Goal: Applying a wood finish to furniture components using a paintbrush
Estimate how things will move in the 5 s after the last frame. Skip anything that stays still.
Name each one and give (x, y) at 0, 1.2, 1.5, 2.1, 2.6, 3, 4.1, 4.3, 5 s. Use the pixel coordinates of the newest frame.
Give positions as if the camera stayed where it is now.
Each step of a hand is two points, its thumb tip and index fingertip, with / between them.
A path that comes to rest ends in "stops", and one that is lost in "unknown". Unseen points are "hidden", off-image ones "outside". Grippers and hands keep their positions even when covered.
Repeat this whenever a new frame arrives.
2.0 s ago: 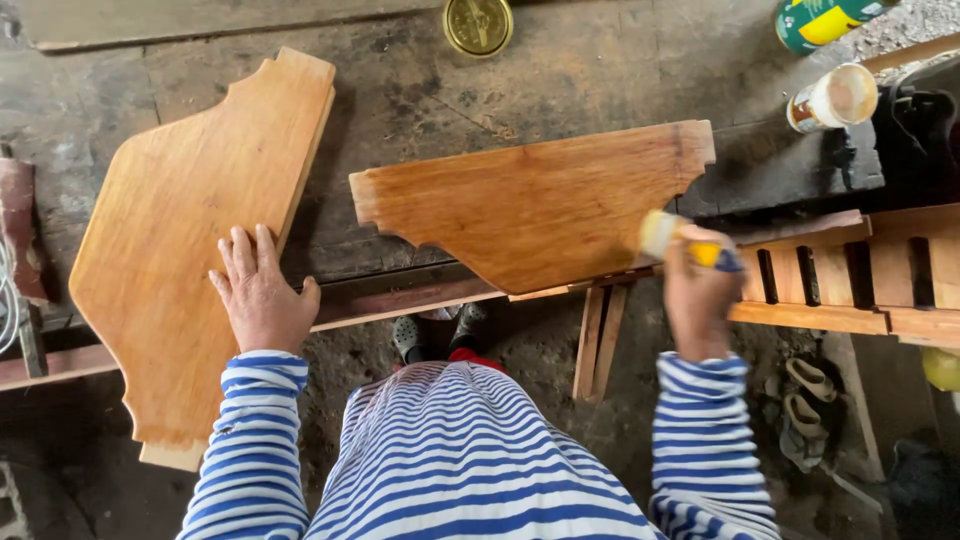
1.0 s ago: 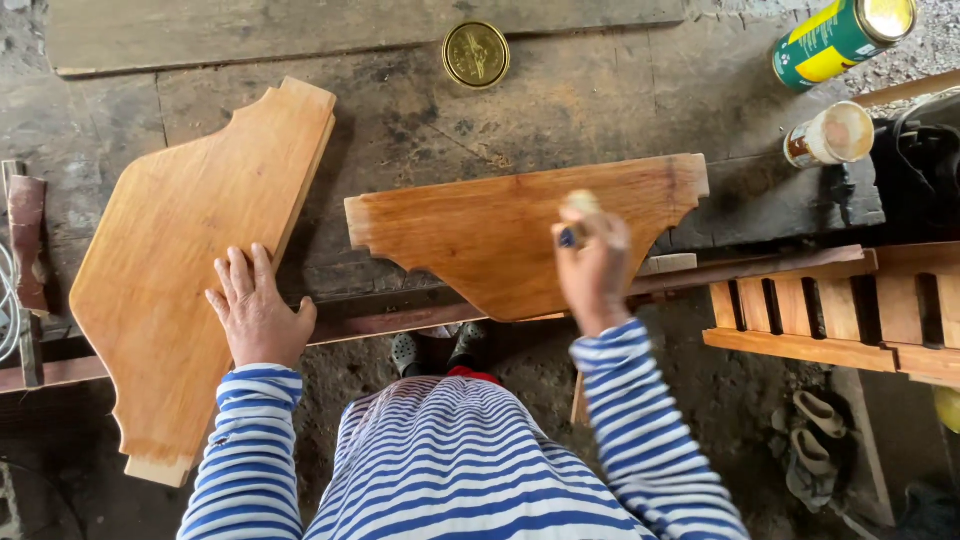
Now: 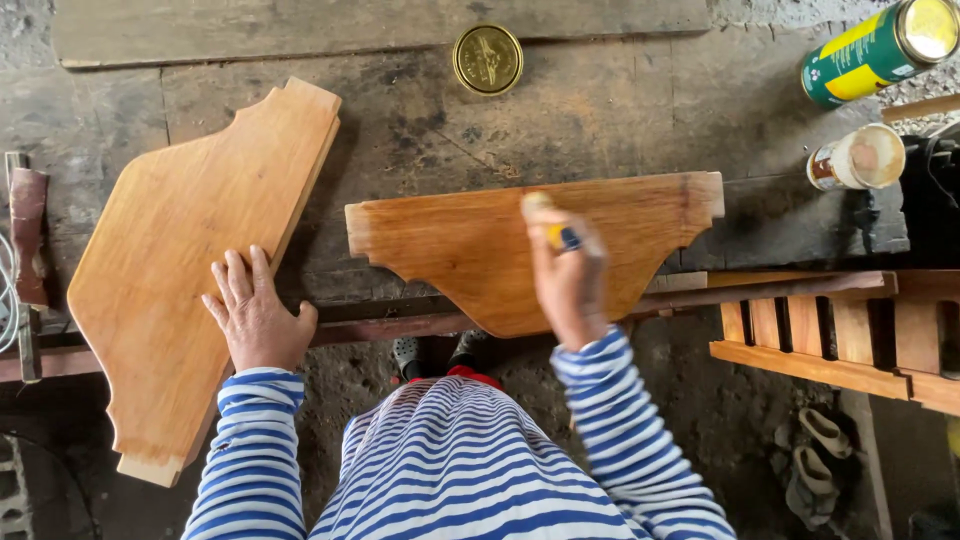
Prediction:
yellow-handled paintbrush: (552, 225) (551, 234) (736, 212) (440, 234) (670, 226) (511, 260) (407, 216) (492, 223) (423, 264)
left hand: (306, 312)/(254, 251) (309, 313)/(257, 250) (309, 313)/(256, 251) (304, 314)/(254, 251) (299, 319)/(254, 256) (299, 322)/(257, 257) (310, 329)/(282, 268) (376, 355)/(368, 296) (346, 359)/(346, 320)
right hand: (530, 225)/(535, 218) (532, 237)/(534, 229) (718, 205)/(731, 202) (409, 241)/(411, 231) (661, 207)/(667, 215) (497, 254)/(498, 254) (386, 217)/(397, 207) (472, 225)/(486, 223) (410, 261)/(424, 254)

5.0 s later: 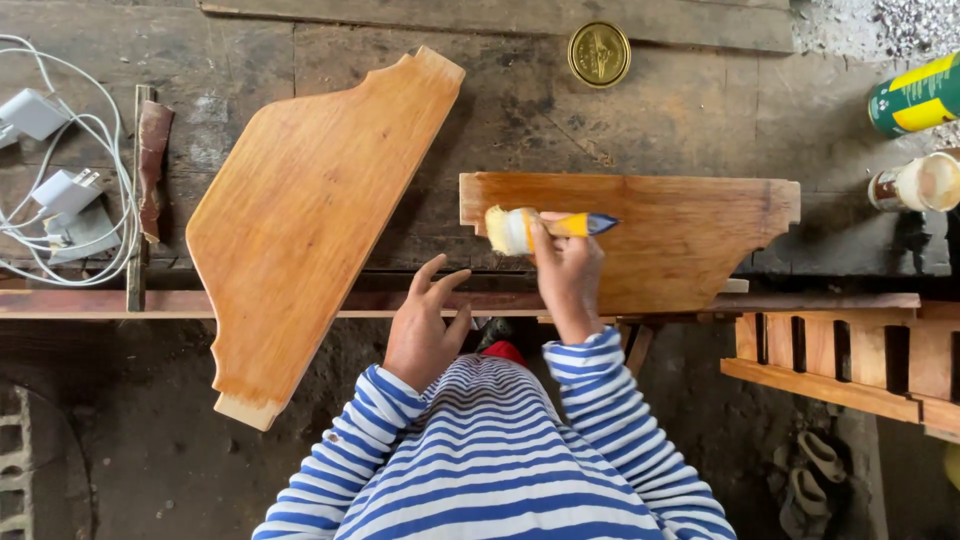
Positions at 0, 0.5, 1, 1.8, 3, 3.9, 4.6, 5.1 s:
yellow-handled paintbrush: (546, 228) (704, 258) (646, 248) (644, 231) (720, 197) (560, 202) (594, 171) (747, 197)
left hand: (466, 310)/(469, 273) (447, 309)/(449, 279) (448, 312)/(452, 281) (518, 337)/(521, 308) (542, 350)/(534, 329) (453, 351)/(446, 328) (448, 347)/(446, 324) (442, 350)/(444, 328)
right hand: (537, 223)/(544, 219) (686, 252)/(695, 252) (636, 239)/(647, 237) (624, 230)/(629, 226) (710, 194)/(723, 196) (547, 201)/(557, 198) (579, 170)/(585, 171) (729, 185)/(747, 186)

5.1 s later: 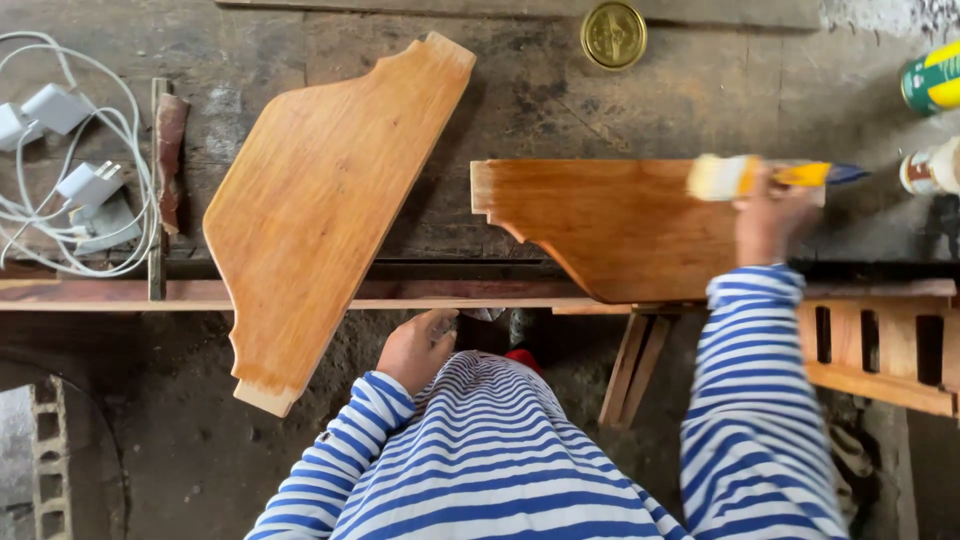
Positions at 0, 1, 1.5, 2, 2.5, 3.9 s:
yellow-handled paintbrush: (768, 177) (842, 251) (668, 296) (623, 254) (563, 290) (652, 246)
dark varnished shaped wooden panel: (646, 222) (646, 222) (646, 222) (646, 222) (599, 230) (621, 252)
left hand: (453, 337)/(455, 316) (562, 321)/(565, 293) (666, 313)/(686, 262) (651, 267)/(635, 255) (576, 274)/(566, 279) (670, 248)/(667, 229)
right hand: (749, 165)/(768, 166) (832, 246)/(833, 244) (679, 303)/(674, 289) (796, 231)/(807, 203) (802, 179)/(801, 175) (824, 351)/(801, 354)

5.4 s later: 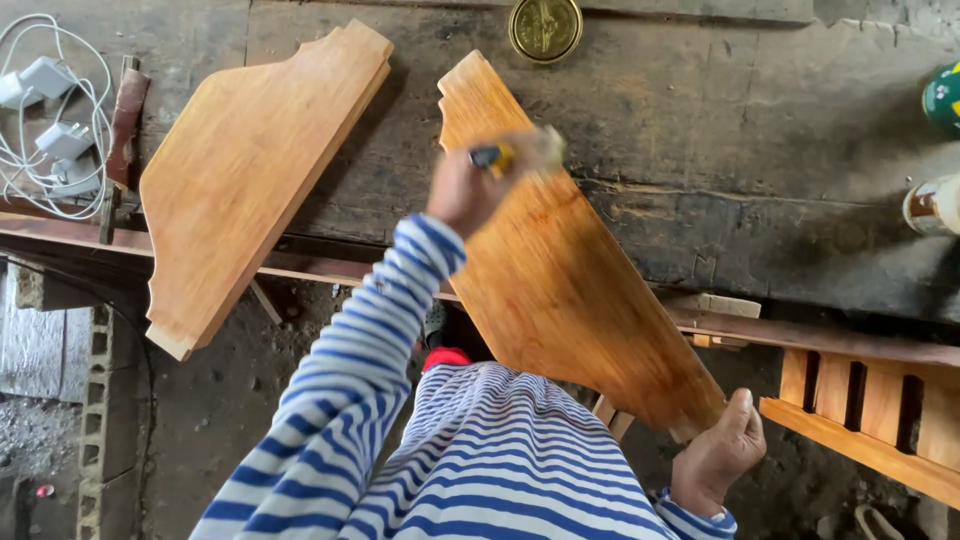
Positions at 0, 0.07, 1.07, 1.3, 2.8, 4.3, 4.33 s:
yellow-handled paintbrush: (514, 153) (487, 111) (452, 69) (508, 143) (512, 282) (416, 312) (414, 312)
dark varnished shaped wooden panel: (558, 278) (558, 275) (552, 269) (559, 268) (541, 245) (541, 227) (541, 227)
left hand: (529, 158)/(536, 146) (507, 116)/(504, 97) (472, 75)/(468, 60) (518, 154)/(524, 138) (536, 283)/(547, 260) (422, 298)/(428, 291) (421, 298)/(427, 291)
right hand: (748, 394)/(725, 439) (748, 394)/(727, 438) (745, 379)/(726, 414) (743, 379)/(727, 415) (717, 357)/(700, 370) (567, 237)/(567, 231) (568, 236)/(568, 231)

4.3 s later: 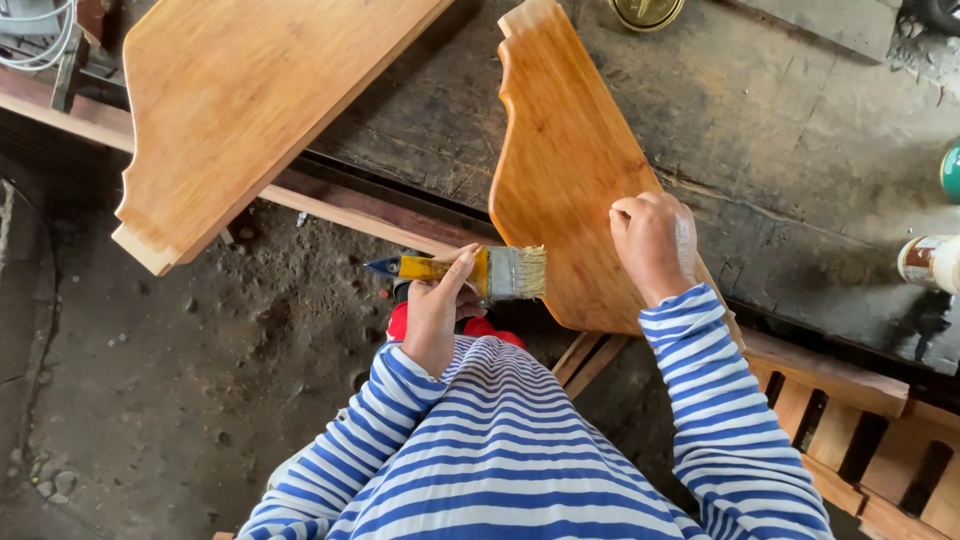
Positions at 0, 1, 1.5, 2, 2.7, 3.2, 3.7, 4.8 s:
yellow-handled paintbrush: (458, 272) (471, 237) (476, 240) (427, 240) (432, 228) (623, 294) (606, 130) (746, 325)
left hand: (471, 258)/(472, 250) (483, 223)/(490, 217) (494, 226)/(492, 218) (440, 224)/(441, 219) (443, 215)/(447, 207) (642, 306)/(648, 288) (618, 142)/(623, 121) (759, 343)/(766, 328)
right hand: (615, 221)/(619, 216) (775, 309)/(768, 322) (612, 229)/(616, 213) (615, 215)/(616, 215) (585, 396)/(600, 403) (696, 413)/(690, 401) (753, 383)/(729, 371) (718, 361)/(695, 361)

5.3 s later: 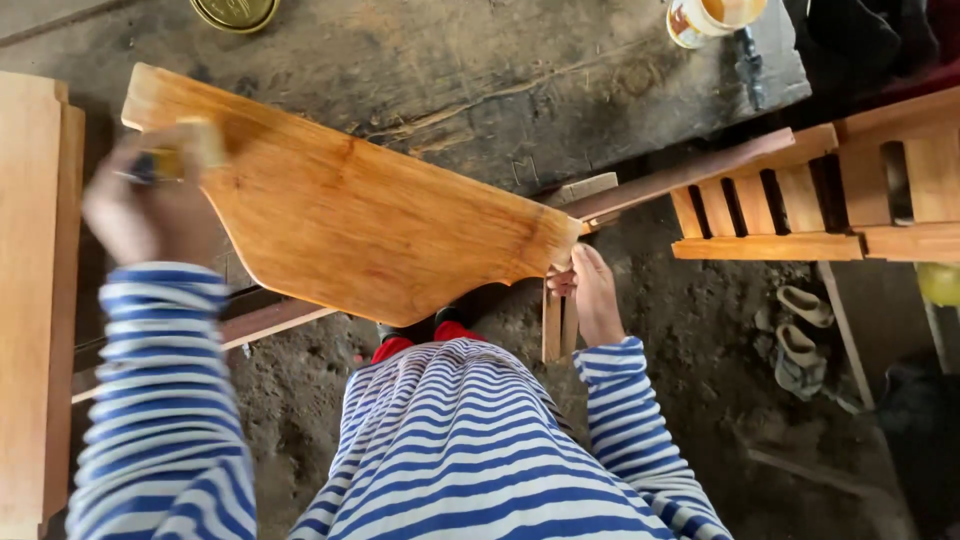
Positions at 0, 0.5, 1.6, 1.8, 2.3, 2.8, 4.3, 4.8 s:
yellow-handled paintbrush: (173, 156) (435, 322) (245, 305) (107, 244) (121, 317) (46, 364) outside outside
dark varnished shaped wooden panel: (345, 210) (352, 209) (323, 218) (325, 221) (347, 220) (311, 252) outside outside
left hand: (231, 162)/(205, 165) (465, 331)/(462, 311) (259, 310)/(252, 279) (134, 233)/(109, 218) (127, 296)/(123, 283) (45, 334)/(31, 326) outside outside
right hand: (577, 247)/(565, 251) (583, 243)/(565, 263) (594, 272)/(593, 256) (566, 264)/(573, 243) (564, 252)/(566, 231) (569, 289)/(551, 265) outside unknown

